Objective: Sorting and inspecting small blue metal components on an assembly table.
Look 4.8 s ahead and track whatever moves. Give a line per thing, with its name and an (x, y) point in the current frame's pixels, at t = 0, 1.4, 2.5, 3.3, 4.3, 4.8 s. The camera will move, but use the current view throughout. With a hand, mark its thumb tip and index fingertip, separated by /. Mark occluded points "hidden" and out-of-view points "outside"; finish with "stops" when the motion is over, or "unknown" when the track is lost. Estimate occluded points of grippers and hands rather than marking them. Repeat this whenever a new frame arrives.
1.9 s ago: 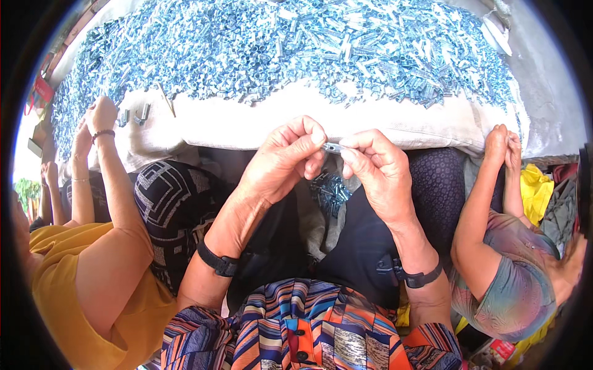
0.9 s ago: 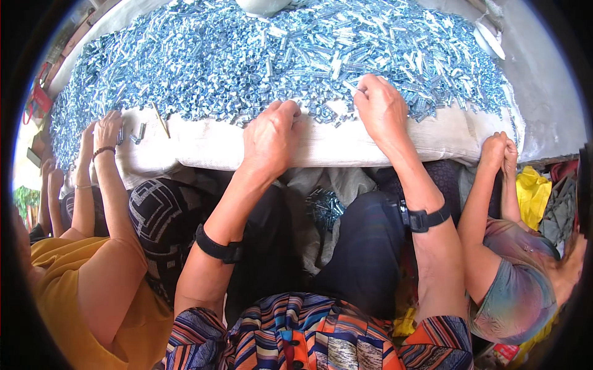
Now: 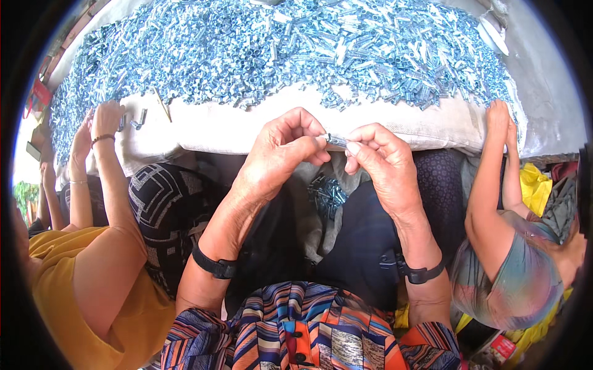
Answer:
long blue metal sleeve: hidden (376, 64) (368, 135) (336, 158) hidden hidden
small blue metal clip: hidden hidden (310, 140) (323, 156) hidden hidden
left hand: (322, 139)/(322, 137) (308, 112)/(306, 104) (307, 145)/(308, 137) (324, 160)/(319, 153) (293, 102)/(293, 88) (289, 90)/(285, 84)
right hand: (352, 146)/(348, 143) (380, 65)/(383, 62) (374, 142)/(368, 122) (355, 156)/(353, 155) (386, 73)/(386, 69) (385, 69)/(388, 69)

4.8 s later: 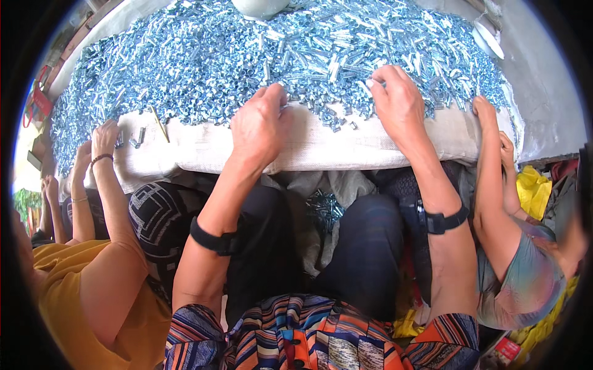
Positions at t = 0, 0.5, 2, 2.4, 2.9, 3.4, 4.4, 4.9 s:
long blue metal sleeve: (372, 82) (345, 154) hidden hidden hidden hidden hidden hidden
long blue metal sleeve: hidden hidden hidden hidden (353, 114) (353, 156) (336, 172) (329, 186)
small blue metal clip: hidden hidden hidden hidden hidden hidden (324, 170) (320, 185)
left hand: (283, 110)/(279, 103) (299, 147)/(300, 143) (300, 179)/(297, 177) (290, 116)/(291, 105) (299, 102)/(296, 93) (281, 128)/(285, 117) (319, 170)/(322, 165) (319, 190)/(318, 184)
right hand: (378, 85)/(381, 84) (352, 152)/(346, 152) (367, 131)/(365, 131) (370, 91)/(370, 87) (366, 123)/(362, 118) (371, 153)/(366, 155) (353, 173)/(351, 171) (348, 183)/(344, 183)

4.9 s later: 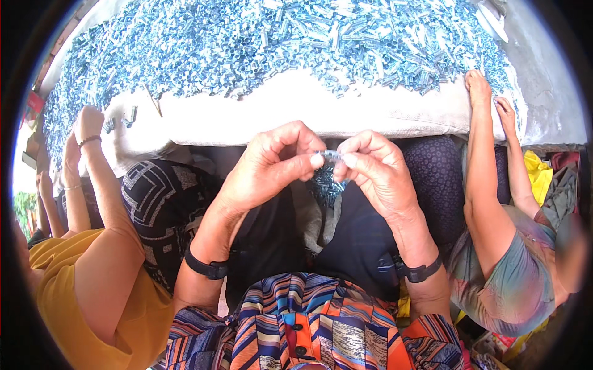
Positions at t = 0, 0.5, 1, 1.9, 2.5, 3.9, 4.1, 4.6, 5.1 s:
long blue metal sleeve: (332, 156) (328, 200) hidden hidden hidden hidden hidden hidden hidden
long blue metal sleeve: hidden hidden hidden (382, 79) (337, 134) (335, 174) (333, 174) (328, 209) hidden
small blue metal clip: hidden hidden hidden hidden (324, 134) (324, 174) (323, 174) hidden hidden
left hand: (321, 160)/(319, 154) (318, 205)/(323, 193) (334, 180)/(326, 173) (321, 88)/(311, 82) (320, 140)/(321, 132) (316, 175)/(314, 175) (319, 180)/(319, 178) (322, 223)/(321, 207) (292, 104)/(288, 94)
right hand: (352, 153)/(347, 153) (342, 192)/(338, 192) (384, 80)/(387, 81) (377, 82)/(380, 79) (354, 138)/(348, 137) (358, 164)/(346, 171) (357, 166)/(346, 171) (341, 194)/(337, 203) (365, 57)/(364, 51)

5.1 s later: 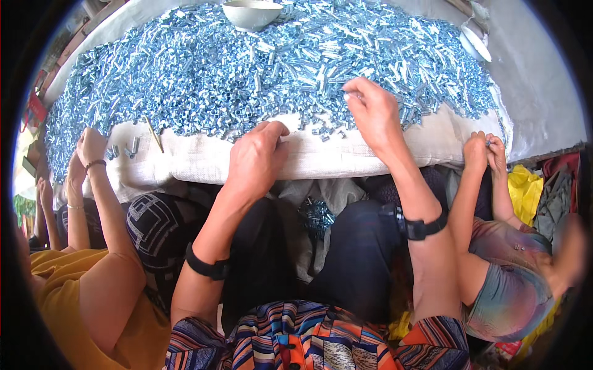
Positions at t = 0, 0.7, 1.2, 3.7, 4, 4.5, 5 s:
small blue metal clip: hidden (288, 123) (275, 133) hidden hidden hidden hidden
long blue metal sleeve: hidden hidden hidden (325, 78) (333, 84) (326, 155) (315, 180)
small blue metal clip: hidden hidden hidden hidden hidden (300, 154) (303, 181)
left hand: (283, 144)/(280, 134) (291, 130)/(287, 124) (275, 140)/(272, 136) (302, 124)/(294, 118) (307, 123)/(297, 118) (302, 157)/(300, 154) (300, 184)/(301, 178)
right hand: (351, 97)/(350, 91) (339, 86)/(340, 87) (345, 93)/(343, 92) (325, 82)/(328, 74) (330, 87)/(335, 79) (340, 151)/(338, 151) (330, 178)/(330, 179)

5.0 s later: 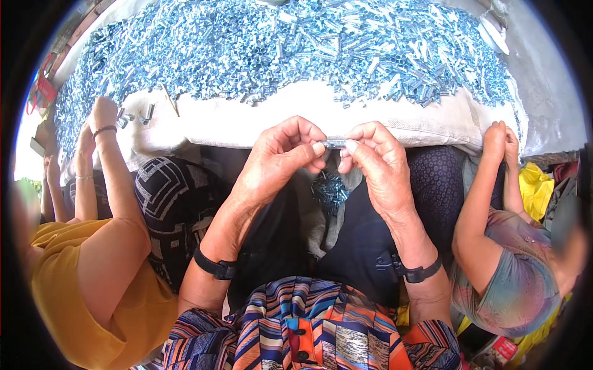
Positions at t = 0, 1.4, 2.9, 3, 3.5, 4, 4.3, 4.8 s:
long blue metal sleeve: hidden hidden (332, 155) (331, 158) (336, 160) (340, 190) (340, 201) hidden
left hand: (320, 147)/(321, 141) (307, 85)/(303, 79) (317, 149)/(321, 147) (316, 150)/(320, 148) (324, 156)/(325, 153) (334, 193)/(343, 174) (331, 197)/(345, 200) (296, 120)/(294, 110)
right hand: (351, 143)/(350, 144) (357, 67)/(350, 59) (345, 158)/(338, 154) (345, 162)/(338, 158) (345, 166)/(341, 158) (352, 191)/(345, 187) (352, 198)/(344, 196) (350, 181)/(347, 174)

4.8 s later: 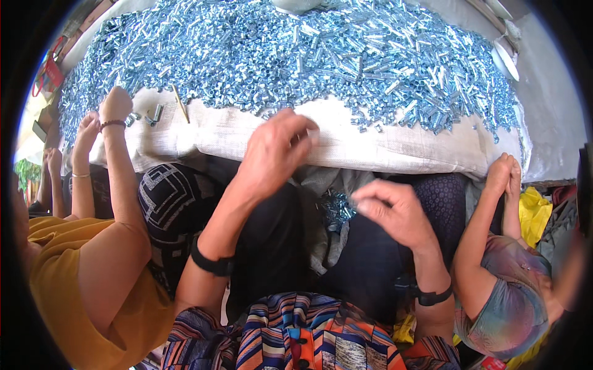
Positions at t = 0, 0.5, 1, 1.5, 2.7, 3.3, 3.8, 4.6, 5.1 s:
long blue metal sleeve: hidden hidden (364, 101) (356, 156) (347, 189) (347, 219) hidden hidden hidden
small blue metal clip: hidden hidden hidden (346, 150) (340, 187) hidden hidden hidden hidden
long blue metal sleeve: hidden hidden hidden hidden hidden hidden hidden (380, 90) (388, 103)
left hand: (309, 141)/(308, 130) (317, 106)/(315, 100) (323, 106)/(321, 99) (344, 149)/(354, 147) (332, 183)/(337, 180) (340, 218)/(340, 211) (317, 110)/(319, 101) (334, 102)/(325, 94) (325, 112)/(323, 105)
right hand: (359, 207)/(356, 199) (348, 78)/(349, 74) (365, 106)/(367, 101) (368, 161)/(362, 156) (360, 192)/(355, 189) (358, 217)/(353, 220) (378, 106)/(379, 102) (377, 94)/(377, 96) (386, 107)/(385, 104)

